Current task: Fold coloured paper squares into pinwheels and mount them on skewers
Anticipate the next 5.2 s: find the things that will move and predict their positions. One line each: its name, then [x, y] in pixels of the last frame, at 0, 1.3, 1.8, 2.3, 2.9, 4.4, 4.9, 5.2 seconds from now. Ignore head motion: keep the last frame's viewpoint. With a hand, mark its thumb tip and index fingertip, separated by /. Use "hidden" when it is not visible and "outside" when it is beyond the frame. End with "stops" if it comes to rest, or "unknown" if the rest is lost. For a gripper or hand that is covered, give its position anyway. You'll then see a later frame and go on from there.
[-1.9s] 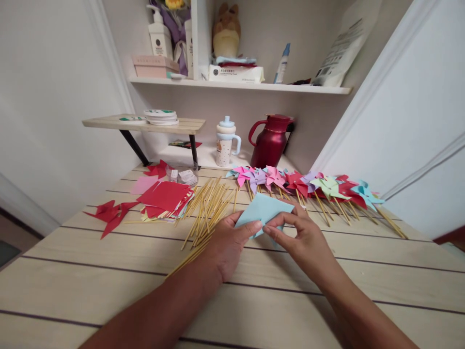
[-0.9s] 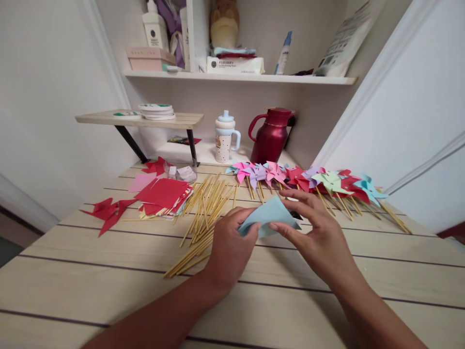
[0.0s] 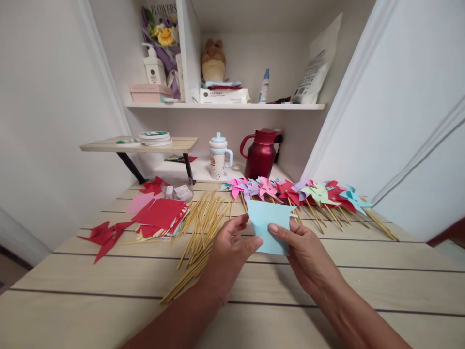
light blue pinwheel paper: [270, 226] [261, 235] [268, 235] [265, 238] [264, 240] [260, 237] [260, 241] [266, 246]
left hand: [261, 235]/[251, 217] [254, 235]/[245, 250] [258, 233]/[263, 245] [256, 234]/[255, 245] [253, 232]/[248, 249] [259, 235]/[254, 244] [254, 234]/[253, 243] [260, 238]/[259, 242]
right hand: [270, 224]/[265, 219] [265, 227]/[265, 223] [267, 224]/[265, 225] [265, 227]/[266, 228] [265, 228]/[267, 231] [259, 238]/[268, 246] [269, 226]/[270, 208] [264, 231]/[265, 236]

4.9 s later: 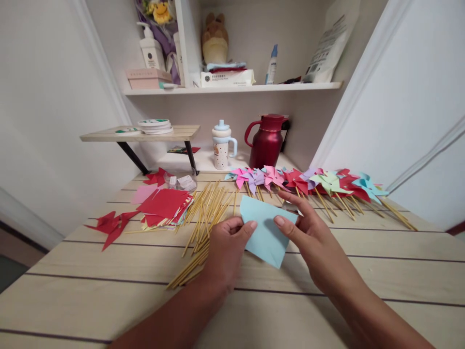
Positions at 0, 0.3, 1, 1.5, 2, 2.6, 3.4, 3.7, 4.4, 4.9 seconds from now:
light blue pinwheel paper: [266, 230] [272, 234] [273, 234] [273, 231] [271, 232] [272, 230] [257, 225] [251, 219] [251, 220] [258, 219]
left hand: [260, 223]/[258, 232] [266, 227]/[265, 231] [265, 227]/[261, 237] [263, 225]/[258, 237] [257, 214]/[266, 224] [265, 223]/[261, 216] [250, 218]/[250, 223] [245, 214]/[244, 222] [246, 214]/[246, 217] [252, 218]/[250, 228]
right hand: [276, 214]/[277, 196] [271, 219]/[272, 225] [273, 219]/[272, 223] [271, 220]/[271, 224] [269, 224]/[275, 222] [269, 221]/[272, 213] [271, 221]/[278, 193] [263, 234]/[258, 217] [261, 241]/[254, 231] [261, 237]/[263, 243]

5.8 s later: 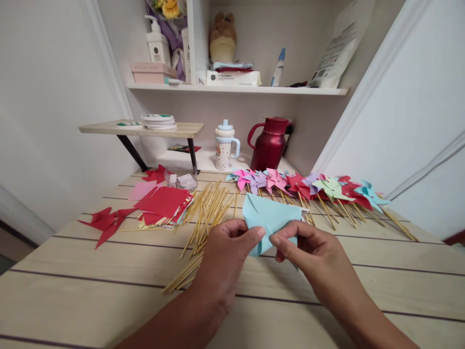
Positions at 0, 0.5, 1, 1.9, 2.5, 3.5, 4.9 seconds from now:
light blue pinwheel paper: [268, 224] [267, 222] [276, 234] [280, 230] [272, 235] [259, 229] [261, 230]
left hand: [267, 228]/[264, 233] [257, 225]/[256, 233] [266, 237]/[272, 238] [273, 231]/[263, 216] [276, 229]/[270, 231] [260, 220]/[251, 227] [262, 225]/[260, 232]
right hand: [271, 236]/[277, 247] [292, 230]/[295, 213] [280, 235]/[279, 232] [283, 221]/[277, 221] [275, 227]/[271, 228] [275, 237]/[267, 230] [270, 233]/[272, 243]

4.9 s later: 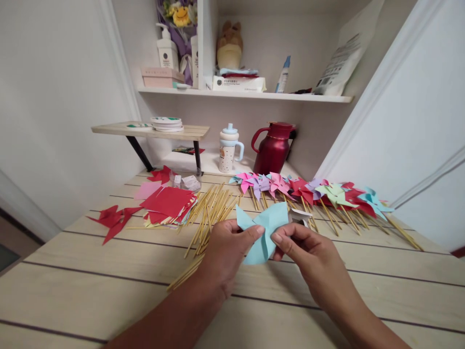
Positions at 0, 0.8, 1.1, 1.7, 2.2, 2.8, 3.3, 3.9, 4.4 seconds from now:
light blue pinwheel paper: [264, 232] [265, 232] [266, 233] [270, 238] [277, 245] [282, 236] [284, 230] [278, 236] [278, 235]
left hand: [266, 227]/[263, 234] [269, 229]/[265, 233] [267, 229]/[263, 238] [266, 237]/[268, 241] [273, 239]/[275, 243] [267, 221]/[268, 211] [288, 243]/[270, 217] [280, 233]/[273, 231] [282, 234]/[277, 231]
right hand: [273, 234]/[275, 245] [274, 234]/[277, 243] [274, 235]/[276, 243] [276, 240]/[272, 221] [279, 241]/[277, 241] [285, 235]/[282, 236] [287, 227]/[281, 229] [280, 232]/[280, 239] [281, 231]/[279, 237]

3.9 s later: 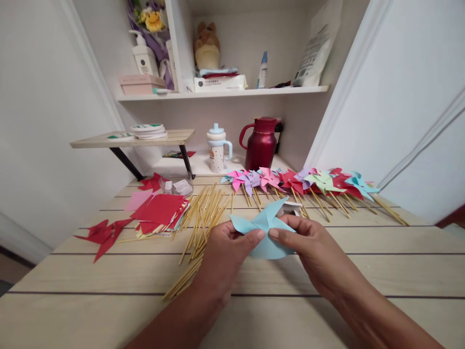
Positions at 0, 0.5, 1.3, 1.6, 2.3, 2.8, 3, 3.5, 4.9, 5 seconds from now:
light blue pinwheel paper: [266, 232] [266, 231] [246, 225] [238, 220] [247, 229] [252, 233] stops
left hand: [266, 229]/[262, 228] [269, 229]/[265, 227] [245, 220]/[243, 223] [236, 216]/[234, 220] [247, 222]/[246, 226] [252, 228]/[248, 232] [252, 228]/[246, 231] [256, 230]/[250, 238] [258, 229]/[256, 233] [258, 229]/[258, 232]
right hand: [267, 228]/[269, 234] [268, 227]/[267, 232] [274, 218]/[269, 201] [265, 230]/[267, 203] [275, 226]/[268, 228] [271, 237]/[263, 231] [273, 234]/[265, 229] [269, 243]/[270, 244] [265, 230]/[270, 234] [265, 231]/[272, 236]

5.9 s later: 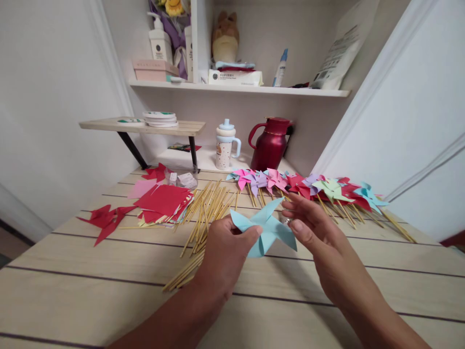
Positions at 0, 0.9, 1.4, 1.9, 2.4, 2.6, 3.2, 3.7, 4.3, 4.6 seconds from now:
light blue pinwheel paper: [263, 229] [272, 234] [274, 231] [273, 233] [270, 233] [266, 228] [250, 212] [242, 209] [241, 210] [236, 210]
left hand: [264, 228]/[259, 233] [276, 234]/[269, 232] [277, 235]/[268, 224] [277, 234]/[272, 229] [270, 235]/[270, 234] [267, 231]/[265, 234] [252, 213]/[249, 215] [245, 210]/[240, 212] [242, 211]/[240, 218] [239, 210]/[237, 215]
right hand: [291, 219]/[290, 197] [276, 234]/[282, 244] [280, 232]/[284, 241] [278, 234]/[280, 242] [274, 235]/[278, 244] [274, 230]/[271, 235] [375, 188]/[356, 199] [304, 215]/[300, 218] [296, 215]/[291, 222] [296, 216]/[292, 225]

